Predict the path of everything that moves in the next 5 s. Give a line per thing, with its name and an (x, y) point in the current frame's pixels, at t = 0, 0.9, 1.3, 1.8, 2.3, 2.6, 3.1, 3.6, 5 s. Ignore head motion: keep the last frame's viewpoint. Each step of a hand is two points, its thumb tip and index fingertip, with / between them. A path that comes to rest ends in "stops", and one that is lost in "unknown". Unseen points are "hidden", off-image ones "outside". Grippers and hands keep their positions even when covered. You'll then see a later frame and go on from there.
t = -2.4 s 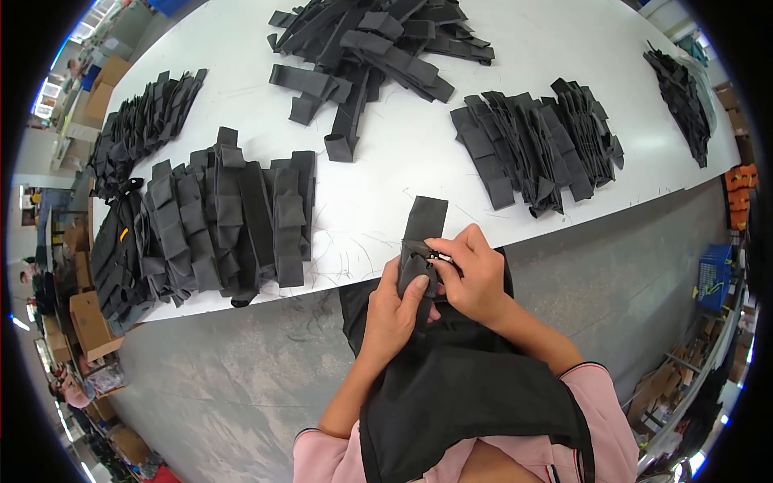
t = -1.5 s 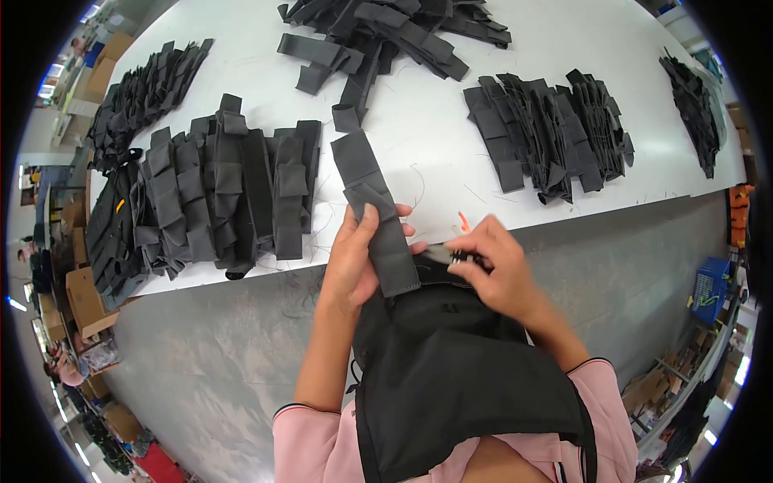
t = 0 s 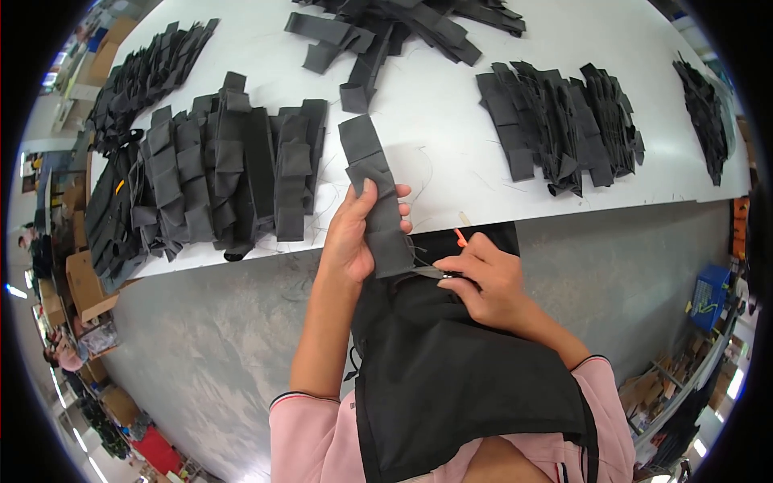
dark gray fabric strap with loops: (378, 199) (366, 191) (375, 200) (376, 195) (380, 197) (383, 200) (384, 201) (378, 198) (427, 239)
black thread snips with orange cord: (442, 274) (449, 243) (413, 312) (443, 255) (440, 256) (436, 256) (438, 257) (423, 263) (473, 178)
left hand: (368, 178)/(385, 178) (351, 173)/(372, 165) (362, 171)/(375, 174) (372, 173)/(377, 176) (379, 179)/(383, 180) (380, 181)/(386, 183) (383, 185)/(388, 185) (372, 187)/(386, 188) (426, 263)/(419, 249)
right hand: (448, 282)/(444, 264) (439, 252)/(434, 226) (422, 288)/(407, 292) (445, 262)/(443, 241) (450, 264)/(446, 244) (448, 264)/(441, 244) (446, 268)/(443, 250) (430, 271)/(426, 254) (449, 179)/(449, 190)

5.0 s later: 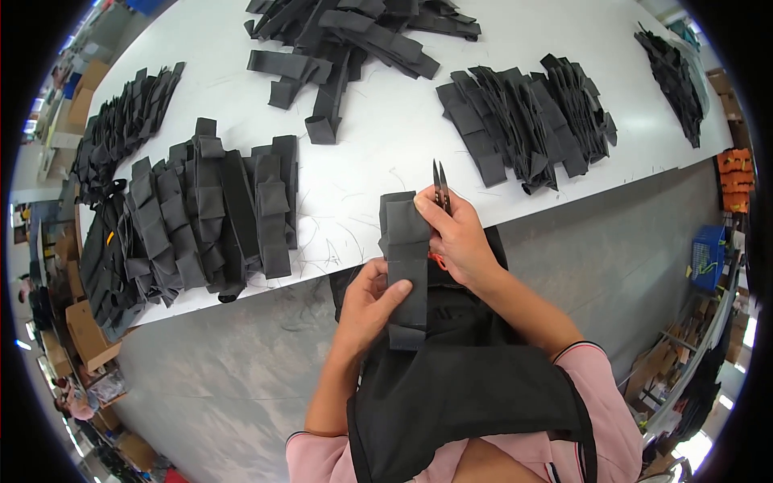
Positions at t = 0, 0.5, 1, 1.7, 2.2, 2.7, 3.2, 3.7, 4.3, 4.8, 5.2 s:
dark gray fabric strap with loops: (406, 260) (390, 280) (394, 269) (401, 273) (407, 277) (396, 257) (401, 237) (407, 242) (410, 247) (407, 247) (403, 246)
black thread snips with orange cord: (442, 194) (445, 250) (451, 270) (450, 264) (434, 266) (446, 317) (456, 261) (458, 244) (449, 254) (435, 257) (434, 245)
left hand: (408, 283)/(400, 270) (390, 280)/(391, 272) (393, 275)/(394, 265) (403, 282)/(402, 273) (414, 289)/(408, 276) (378, 211)/(373, 241) (346, 222)/(359, 198) (406, 260)/(400, 252) (411, 263)/(405, 254) (417, 266)/(407, 255) (412, 260)/(402, 257)
right hand: (418, 200)/(420, 209) (437, 261)/(440, 236) (451, 280)/(452, 259) (447, 271)/(452, 258) (434, 274)/(436, 256) (440, 308)/(420, 292) (428, 267)/(431, 260) (446, 250)/(454, 235) (447, 261)/(452, 243) (436, 261)/(434, 244) (433, 250)/(432, 236)

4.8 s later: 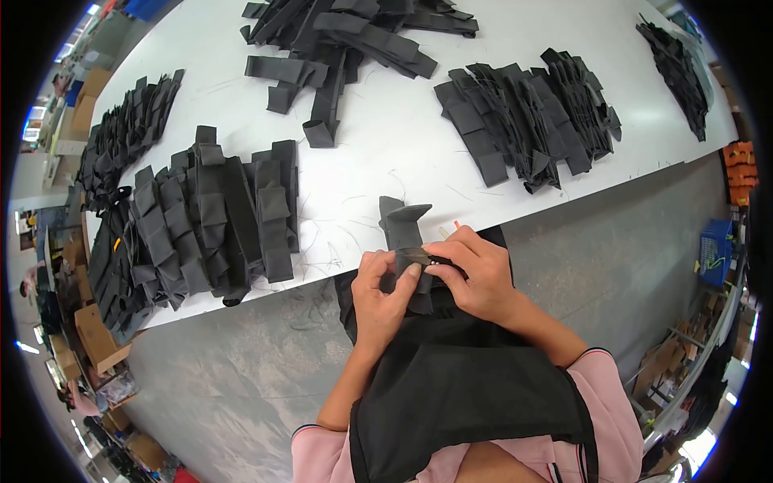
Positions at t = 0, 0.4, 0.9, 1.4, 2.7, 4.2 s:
dark gray fabric strap with loops: (407, 250) (403, 248) (417, 262) (400, 262) (398, 264) (395, 256)
black thread snips with orange cord: (434, 260) (433, 248) (436, 240) (451, 264) (436, 283) hidden
left hand: (416, 269)/(407, 258) (412, 263)/(403, 259) (398, 255)/(408, 266) (391, 241)/(395, 242) (383, 245)/(386, 246) (373, 240)/(377, 234)
right hand: (435, 264)/(433, 247) (432, 252)/(431, 238) (406, 243)/(414, 234) (443, 275)/(448, 253) (436, 290)/(440, 276) (432, 247)/(438, 255)

